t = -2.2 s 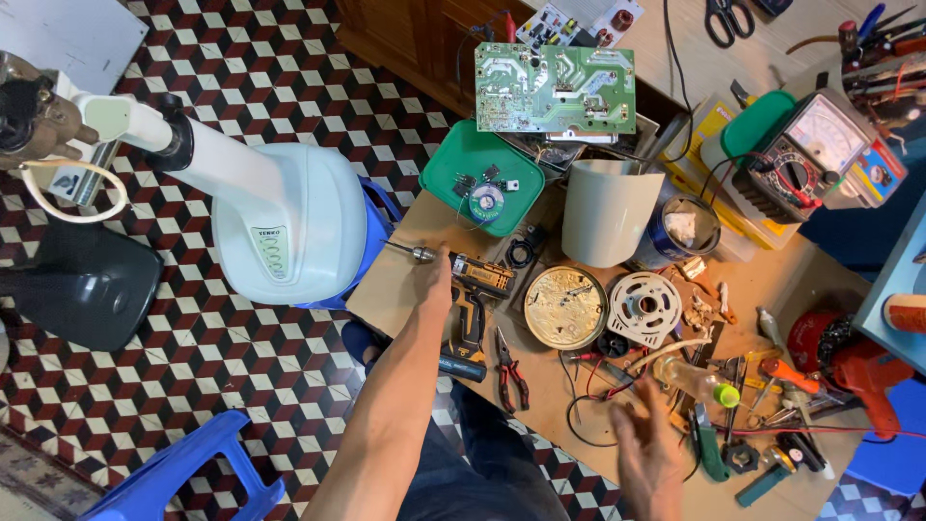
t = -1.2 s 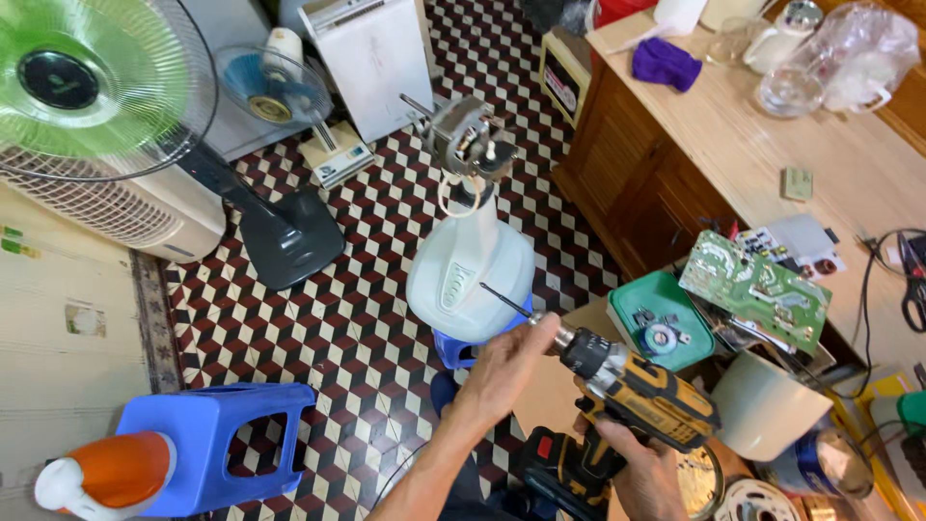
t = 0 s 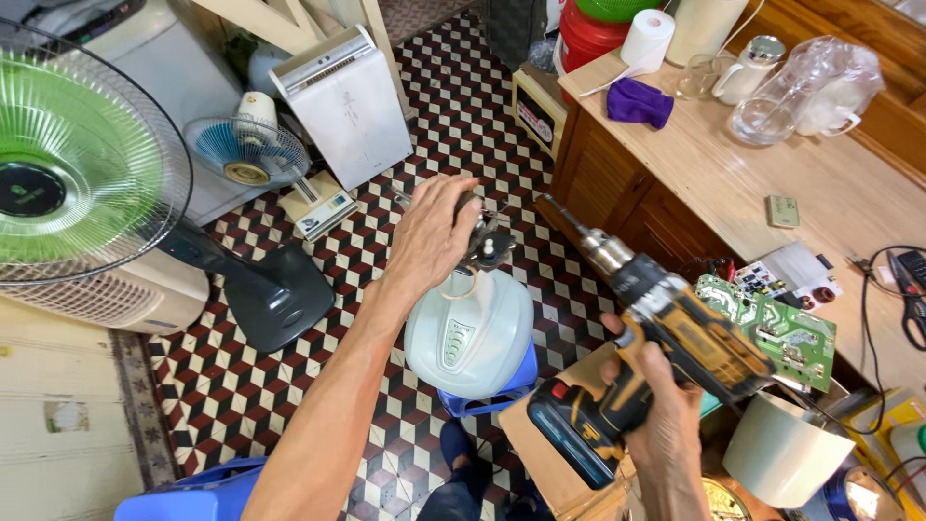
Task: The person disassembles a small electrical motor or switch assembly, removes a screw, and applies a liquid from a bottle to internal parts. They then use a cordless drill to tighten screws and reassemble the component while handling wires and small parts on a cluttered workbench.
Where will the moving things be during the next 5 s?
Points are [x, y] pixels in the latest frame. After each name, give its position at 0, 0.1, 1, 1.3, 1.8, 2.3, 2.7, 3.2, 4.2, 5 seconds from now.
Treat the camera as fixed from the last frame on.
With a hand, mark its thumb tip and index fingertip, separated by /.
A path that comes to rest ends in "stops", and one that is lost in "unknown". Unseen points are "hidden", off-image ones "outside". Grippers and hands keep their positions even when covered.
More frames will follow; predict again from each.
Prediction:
yellow and black cordless drill: [673, 336] [666, 328] [624, 310] [626, 311] [621, 310] stops
left hand: [471, 203]/[469, 184] [479, 206]/[475, 183] [467, 210]/[485, 210] [466, 211]/[484, 211] [465, 211]/[483, 211] [464, 211]/[467, 178] [464, 212]/[469, 178] [466, 213]/[471, 184] [465, 214]/[480, 207] [466, 209]/[484, 209]
right hand: [643, 352]/[644, 322] [633, 343]/[634, 316] [600, 324]/[598, 300] [604, 324]/[601, 300] [597, 325]/[595, 300] [595, 322]/[586, 305] [596, 322]/[588, 306] [595, 323]/[589, 308] [588, 324]/[583, 308] [579, 325]/[579, 298]

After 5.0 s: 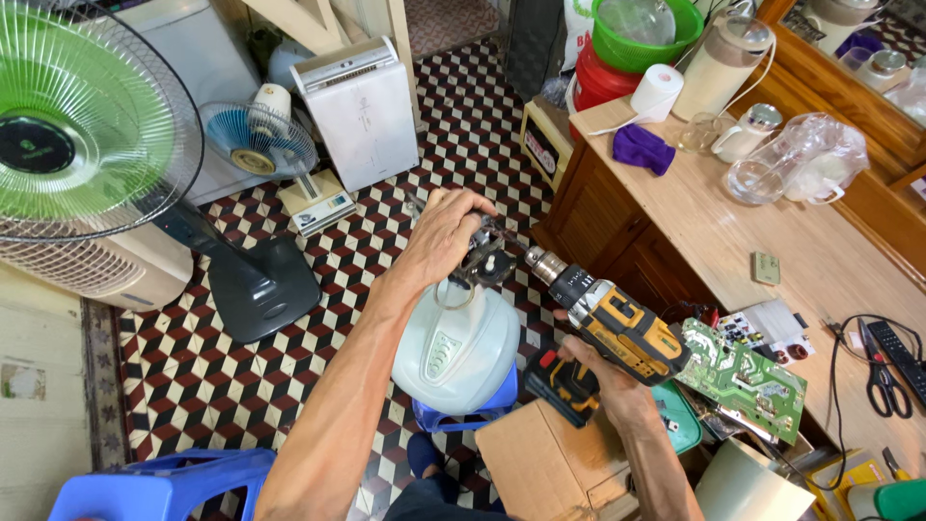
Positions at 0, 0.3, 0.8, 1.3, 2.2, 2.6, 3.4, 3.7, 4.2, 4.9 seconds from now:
yellow and black cordless drill: [611, 326] [625, 365] [570, 395] [570, 387] [568, 392] [571, 383] [556, 368] [557, 365] [554, 363] [554, 357]
white pedestal fan with exposed motor: [480, 249] [472, 241] [465, 232] stops
left hand: [472, 217]/[489, 218] [444, 206]/[453, 189] [438, 283]/[445, 280] [449, 279]/[457, 273] [451, 280]/[457, 275] [404, 250]/[414, 248] [438, 214]/[429, 214] stops
right hand: [571, 342]/[573, 316] [577, 380]/[583, 350] [524, 407]/[529, 376] [524, 402]/[527, 373] [522, 403]/[526, 378] [529, 398]/[534, 371] [515, 381]/[516, 369] [518, 379]/[519, 364] stops

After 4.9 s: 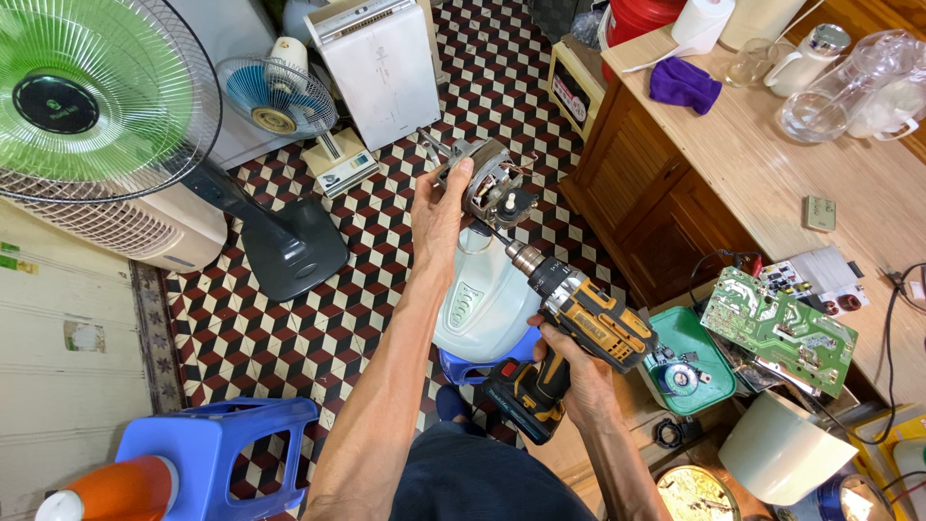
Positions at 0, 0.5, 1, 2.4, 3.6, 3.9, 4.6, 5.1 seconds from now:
yellow and black cordless drill: [586, 318] [583, 321] [603, 352] [521, 473] [599, 420] stops
red and black long-nose pliers: hidden hidden hidden hidden [615, 506] [617, 514] [485, 214] [411, 155]
white pedestal fan with exposed motor: [489, 181] [490, 178] [487, 183] [536, 197] [384, 155] [399, 167] [559, 255] [603, 302]
left hand: [464, 167]/[456, 169] [463, 165]/[456, 166] [446, 167]/[442, 173] [443, 114]/[440, 135] [419, 143]/[428, 139] [431, 137]/[435, 135] [439, 150]/[455, 157] [414, 139]/[442, 155]
right hand: [545, 334]/[547, 319] [540, 336]/[545, 321] [564, 366]/[571, 353] [478, 394]/[498, 396] [599, 502]/[621, 504] outside [450, 237]/[486, 217] [402, 167]/[417, 166]

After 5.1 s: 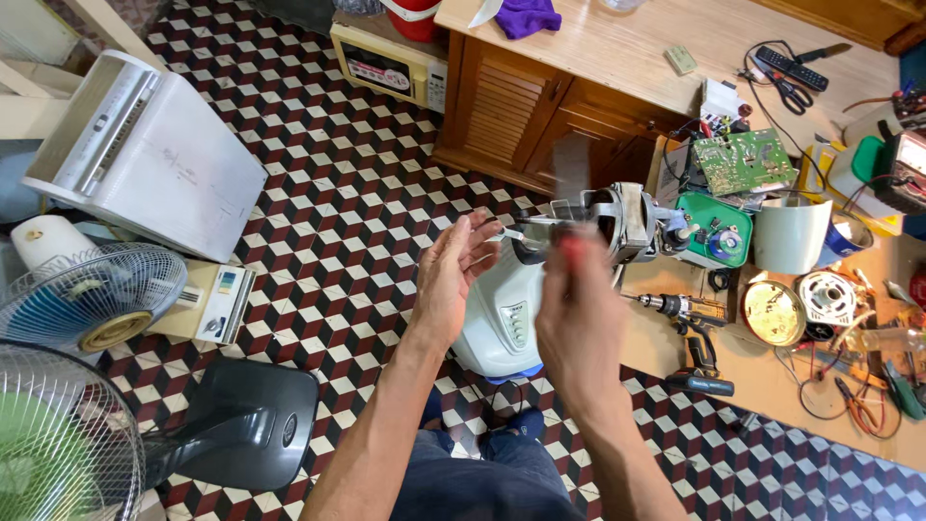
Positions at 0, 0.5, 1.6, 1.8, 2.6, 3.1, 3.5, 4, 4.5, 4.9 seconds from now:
red and black long-nose pliers: [572, 239] [623, 297] [585, 369] [599, 377] [725, 379] [701, 355] [710, 367] stops
white pedestal fan with exposed motor: [619, 223] [603, 213] [593, 214] [571, 211] [570, 211] [532, 219] stops
small metal screw: hidden hidden hidden hidden hidden hidden hidden hidden [741, 290] [674, 307]
left hand: [463, 220]/[486, 214] [517, 219]/[516, 212] [535, 237]/[522, 194] [523, 222]/[523, 206] [556, 249]/[547, 240] [721, 346]/[714, 322] [733, 325]/[727, 316] [730, 303]/[722, 296] [745, 292]/[732, 292] [647, 313]/[639, 318]
right hand: [549, 255]/[559, 243] [601, 313]/[592, 318] [585, 387]/[571, 396] [604, 396]/[590, 401] [733, 385]/[726, 387] [742, 356]/[752, 339] [758, 310]/[759, 307] [732, 284]/[739, 293] [744, 295]/[740, 299] [674, 340]/[676, 336]

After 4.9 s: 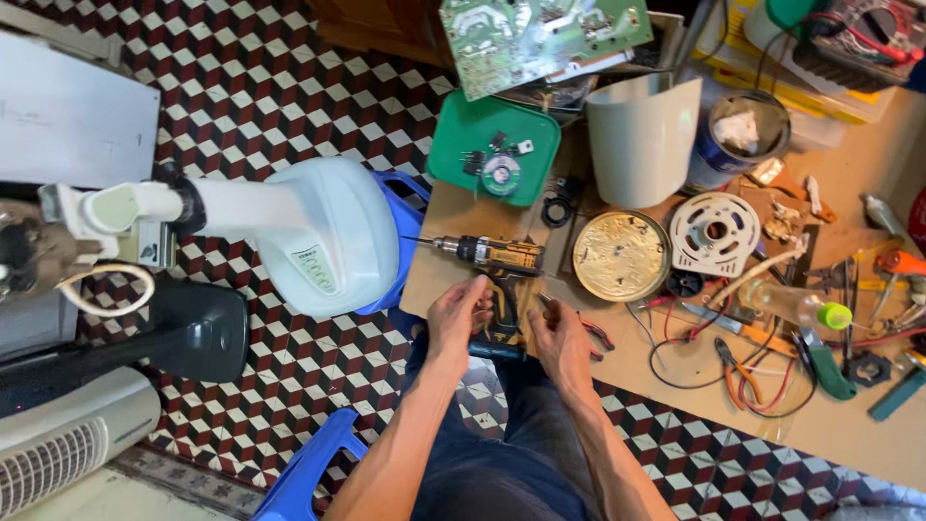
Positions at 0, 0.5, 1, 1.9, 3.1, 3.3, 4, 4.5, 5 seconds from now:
yellow and black cordless drill: [499, 263] [509, 295] [333, 375] [302, 379] [308, 375] [286, 369] [280, 337] [280, 335] [273, 322]
small metal screw: [519, 276] [371, 310] [307, 318] [92, 343] [81, 293] [73, 269] [61, 251] hidden hidden
left hand: [484, 283]/[487, 283] [374, 314]/[380, 298] [144, 330]/[167, 301] [55, 363]/[96, 338] [56, 316]/[95, 268] [48, 289]/[88, 245] [36, 268]/[85, 232] [18, 304]/[71, 263] outside/[16, 267]
right hand: [531, 311]/[546, 302] [508, 329]/[518, 319] [380, 381]/[381, 320] [342, 386]/[324, 329] [334, 374]/[308, 323] [309, 373]/[289, 319] [309, 352]/[290, 306] [305, 347]/[285, 301] [303, 345]/[282, 299]

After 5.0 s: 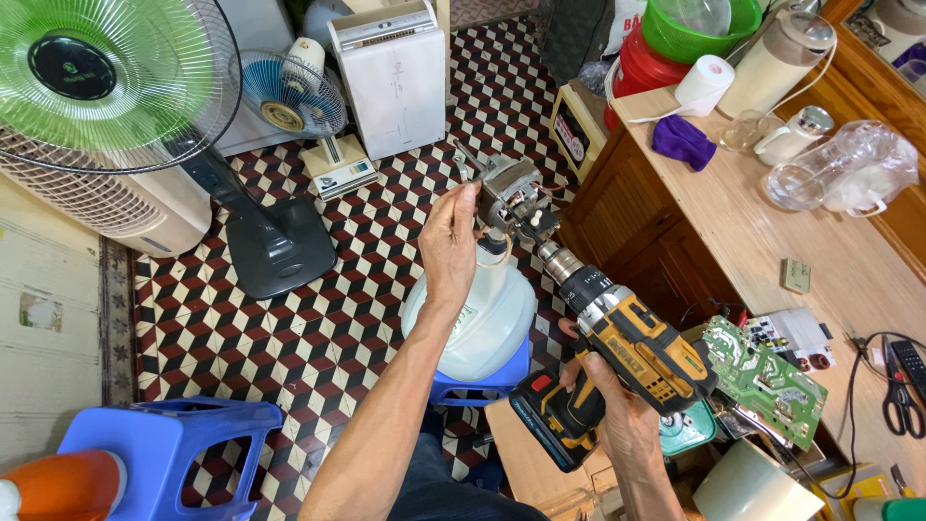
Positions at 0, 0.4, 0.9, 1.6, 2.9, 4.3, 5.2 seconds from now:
yellow and black cordless drill: [629, 344] [634, 344] [630, 343] [617, 334] [570, 361] [533, 369] [625, 439]
white pedestal fan with exposed motor: [512, 197] [513, 198] [512, 197] [506, 196] [498, 197] [499, 201] [495, 189]
left hand: [471, 193]/[484, 187] [482, 179]/[493, 171] [486, 180]/[497, 170] [484, 132]/[497, 139] [459, 133]/[482, 138] [464, 127]/[487, 133] [507, 283]/[518, 283]
right hand: [590, 361]/[591, 329] [592, 360]/[594, 331] [593, 354]/[592, 331] [578, 347]/[576, 325] [519, 356]/[524, 355] [506, 367]/[551, 309] [580, 437]/[580, 446]

